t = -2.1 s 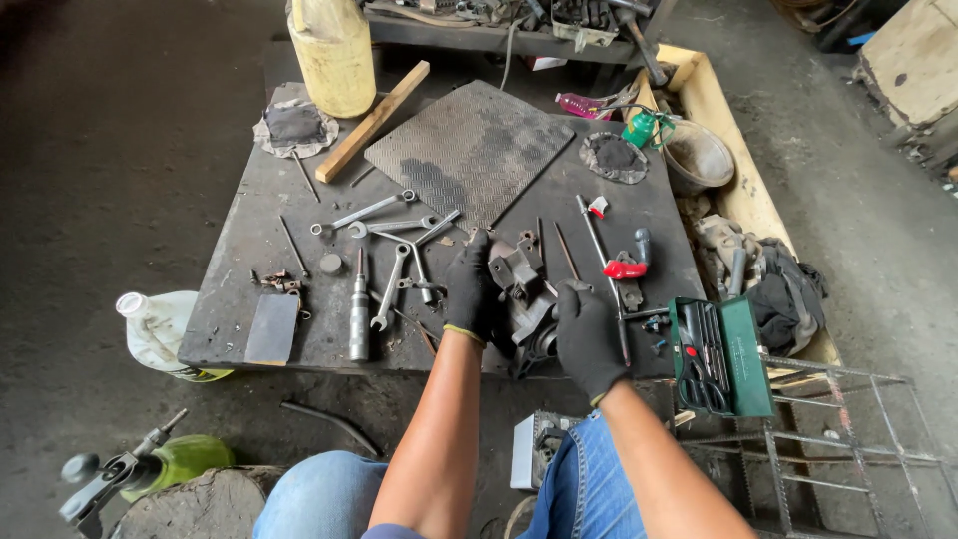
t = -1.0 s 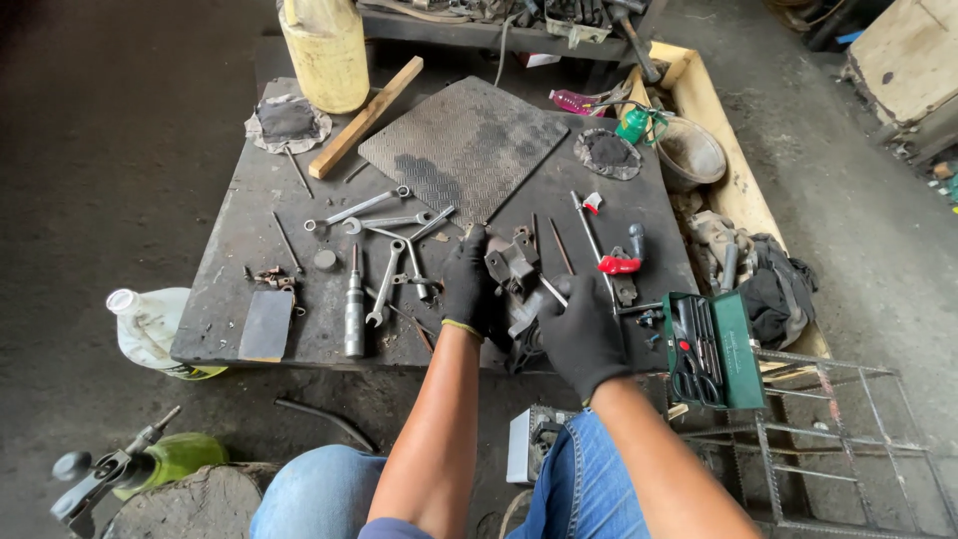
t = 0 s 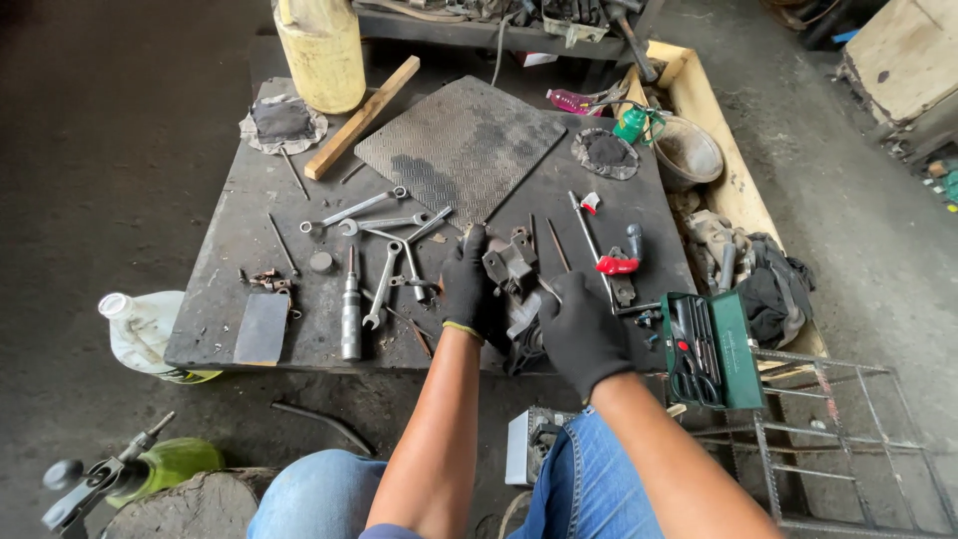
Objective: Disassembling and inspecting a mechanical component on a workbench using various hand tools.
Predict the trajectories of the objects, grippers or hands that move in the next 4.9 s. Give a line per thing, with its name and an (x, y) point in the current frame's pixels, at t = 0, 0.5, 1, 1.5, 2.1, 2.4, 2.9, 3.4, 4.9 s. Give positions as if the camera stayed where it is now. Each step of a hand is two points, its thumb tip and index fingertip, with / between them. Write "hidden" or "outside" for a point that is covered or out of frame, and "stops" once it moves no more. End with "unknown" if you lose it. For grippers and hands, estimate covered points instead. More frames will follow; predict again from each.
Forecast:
long screwdriver bit: (549, 290) (548, 293) (543, 284) (539, 293) (534, 305) (528, 304) (531, 308) (522, 303) (515, 303)
left hand: (486, 224)/(482, 238) (485, 224)/(468, 235) (484, 226)/(479, 236) (486, 226)/(480, 237) (491, 229)/(478, 235) (489, 228)/(480, 236) (489, 227)/(483, 239) (494, 229)/(479, 240) (512, 262)/(484, 253)
right hand: (549, 293)/(559, 296) (541, 291)/(555, 297) (551, 281)/(554, 300) (542, 278)/(553, 294) (537, 310)/(538, 306) (530, 312)/(540, 314) (520, 304)/(528, 308) (528, 303)/(532, 309) (526, 322)/(536, 329)

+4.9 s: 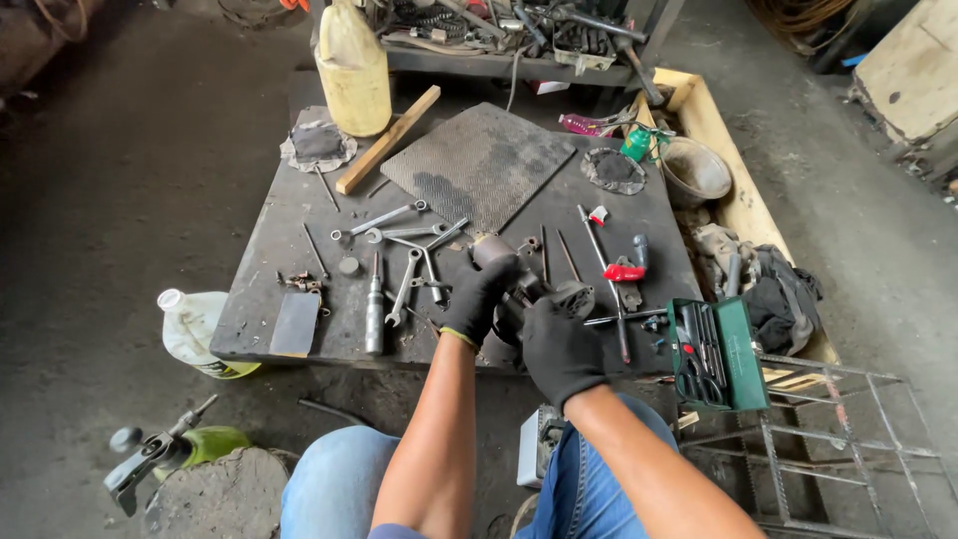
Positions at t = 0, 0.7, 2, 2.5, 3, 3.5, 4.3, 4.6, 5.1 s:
silver impact screwdriver: (374, 317) (374, 317) (374, 317) (374, 317) (373, 294) (374, 194) (324, 242) (319, 240) (368, 244)
long screwdriver bit: (522, 298) (526, 300) hidden hidden hidden hidden (418, 295) (424, 280) (394, 259)
left hand: (520, 261)/(496, 254) (521, 259)/(498, 252) (512, 243)/(493, 248) (422, 251)/(417, 263) (380, 292)/(367, 303) (398, 217)/(382, 220) (344, 259)/(329, 259) (335, 263)/(322, 264) (380, 265)/(366, 261)
right hand: (533, 315)/(542, 322) (533, 306)/(538, 323) (583, 279)/(590, 284) (592, 296)/(596, 297) (600, 300)/(597, 295) (578, 278)/(581, 275) (417, 292)/(425, 281) (350, 277)/(360, 289) (399, 209)/(393, 217)

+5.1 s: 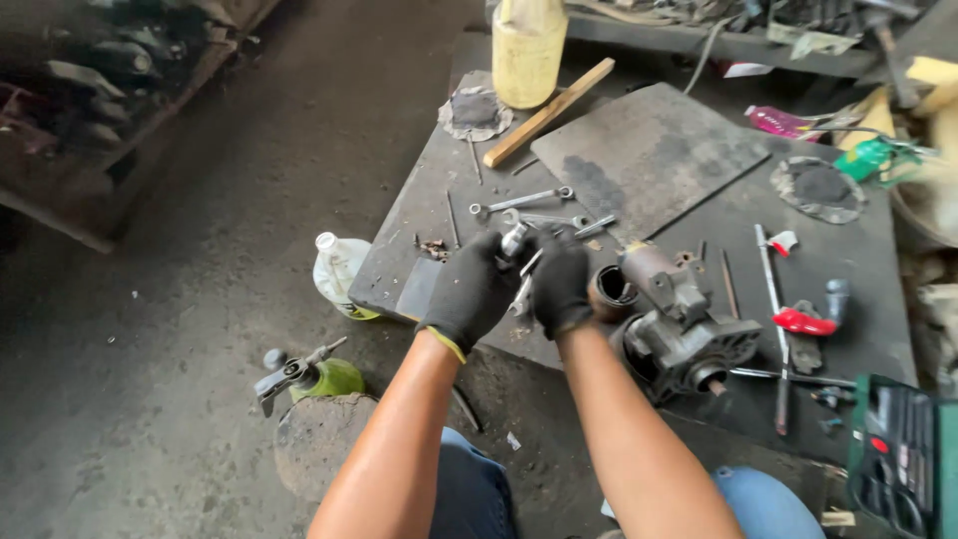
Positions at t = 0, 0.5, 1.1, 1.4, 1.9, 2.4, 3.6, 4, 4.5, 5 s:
silver impact screwdriver: (512, 243) (601, 324) (642, 338) (684, 352) (830, 507) (822, 506) (790, 449) (797, 459) (800, 447) (802, 462)
long screwdriver bit: (533, 260) (648, 287) (674, 308) (677, 237) (758, 349) (734, 377) (702, 350) stops
left hand: (518, 265)/(504, 258) (591, 319)/(589, 298) (623, 328)/(611, 322) (684, 328)/(664, 324) (819, 432)/(808, 388) (627, 225)/(625, 239) (665, 251)/(650, 247) stops
right hand: (551, 207)/(542, 215) (692, 241)/(679, 234) (700, 262)/(690, 259) (738, 323)/(731, 277) (736, 484)/(779, 440) (784, 518)/(802, 467) (771, 467)/(776, 427) (783, 509)/(793, 442) (833, 466)/(806, 457) (789, 473)/(795, 481)

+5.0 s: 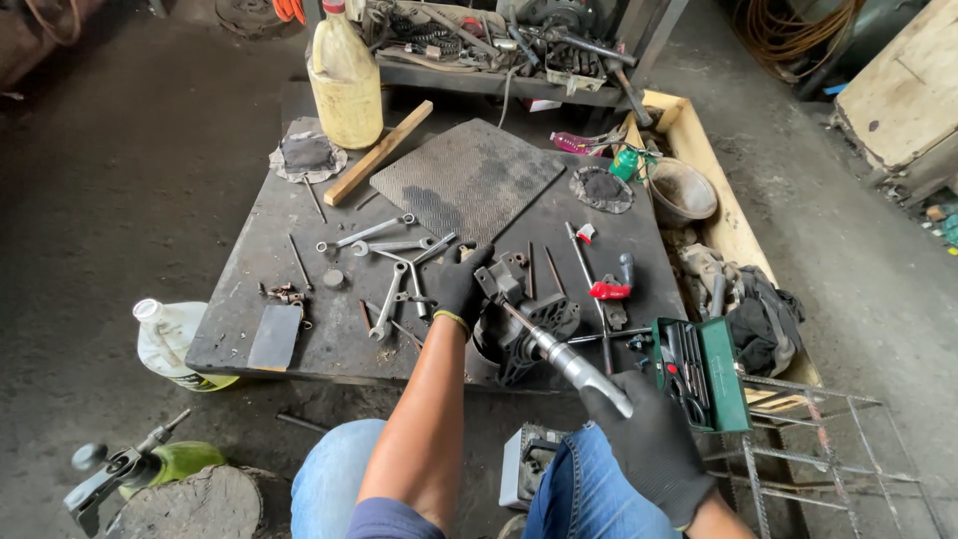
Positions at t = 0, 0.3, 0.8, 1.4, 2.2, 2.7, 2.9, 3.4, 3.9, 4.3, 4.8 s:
silver impact screwdriver: (587, 376) (589, 376) (584, 370) (580, 368) (589, 373) (604, 354) (593, 347) (601, 342) (609, 345) (599, 344) (598, 346)
long screwdriver bit: (518, 316) (516, 316) (516, 315) (518, 315) (538, 309) (539, 302) stops
right hand: (589, 391)/(597, 397) (585, 405)/(595, 376) (591, 381)/(593, 393) (590, 379)/(587, 391) (593, 400)/(602, 369) (607, 384)/(619, 353) (625, 359)/(620, 358) (616, 359)/(636, 358) (618, 359)/(632, 353) (621, 352)/(623, 365) (616, 356)/(625, 366)

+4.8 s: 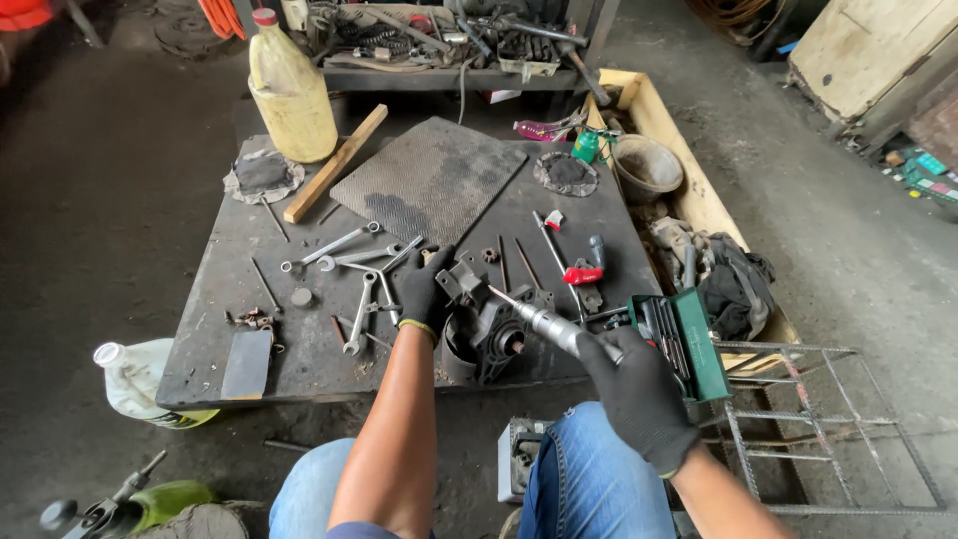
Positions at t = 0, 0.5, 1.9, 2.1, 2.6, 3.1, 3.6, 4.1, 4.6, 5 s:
silver impact screwdriver: (564, 332) (578, 333) (572, 338) (578, 333) (571, 330) (569, 332) (574, 330) (586, 356) (463, 382) (566, 333)
long screwdriver bit: (503, 295) (506, 296) (507, 297) (508, 295) (505, 294) (501, 294) (506, 293) (551, 263) (438, 298) (595, 287)
left hand: (450, 249)/(443, 247) (451, 249)/(442, 246) (449, 249)/(442, 246) (450, 251)/(444, 246) (452, 248)/(444, 246) (452, 247)/(443, 247) (452, 253)/(446, 245) (415, 234)/(420, 254) (411, 253)/(474, 289) (492, 340)/(495, 314)
right hand: (581, 340)/(593, 350) (589, 345)/(601, 344) (579, 364)/(591, 337) (586, 345)/(590, 347) (581, 341)/(592, 340) (567, 349)/(588, 339) (587, 334)/(588, 341) (605, 392)/(589, 381) (458, 431)/(466, 417) (533, 343)/(541, 328)

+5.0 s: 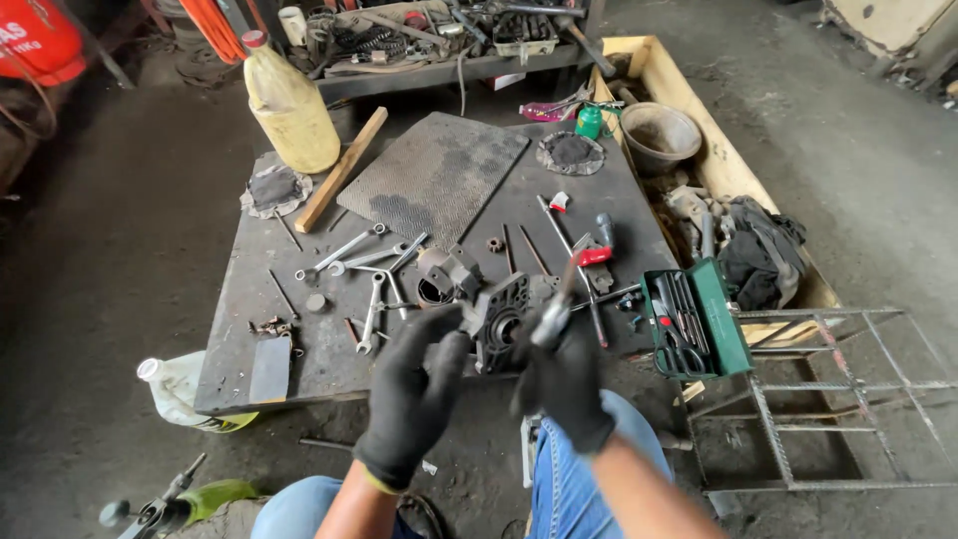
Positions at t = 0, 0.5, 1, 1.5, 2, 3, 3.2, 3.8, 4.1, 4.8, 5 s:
silver impact screwdriver: (551, 322) (581, 300) (573, 294) (574, 304) (571, 306) (565, 314) stops
long screwdriver bit: (570, 274) (578, 246) (560, 257) stops
small rusty pinion gear: (495, 244) (495, 244) (495, 244) (495, 244) (495, 244) (557, 249) (552, 304) (549, 325) (523, 335) stops
left hand: (458, 337)/(462, 311) (412, 288)/(403, 272) (418, 281)/(412, 271) (464, 339)/(451, 305) (468, 334)/(457, 266) (441, 286)/(438, 250) (443, 286)/(446, 253) (434, 304)/(431, 256) (438, 304)/(434, 257) (441, 302)/(440, 262) (443, 302)/(442, 265)
right hand: (521, 335)/(528, 319) (567, 299)/(582, 287) (571, 302)/(580, 282) (571, 278)/(575, 279) (518, 251)/(520, 251) (560, 237)/(560, 228) (562, 295)/(550, 276) (539, 328)/(549, 313) (518, 336)/(527, 321) stops

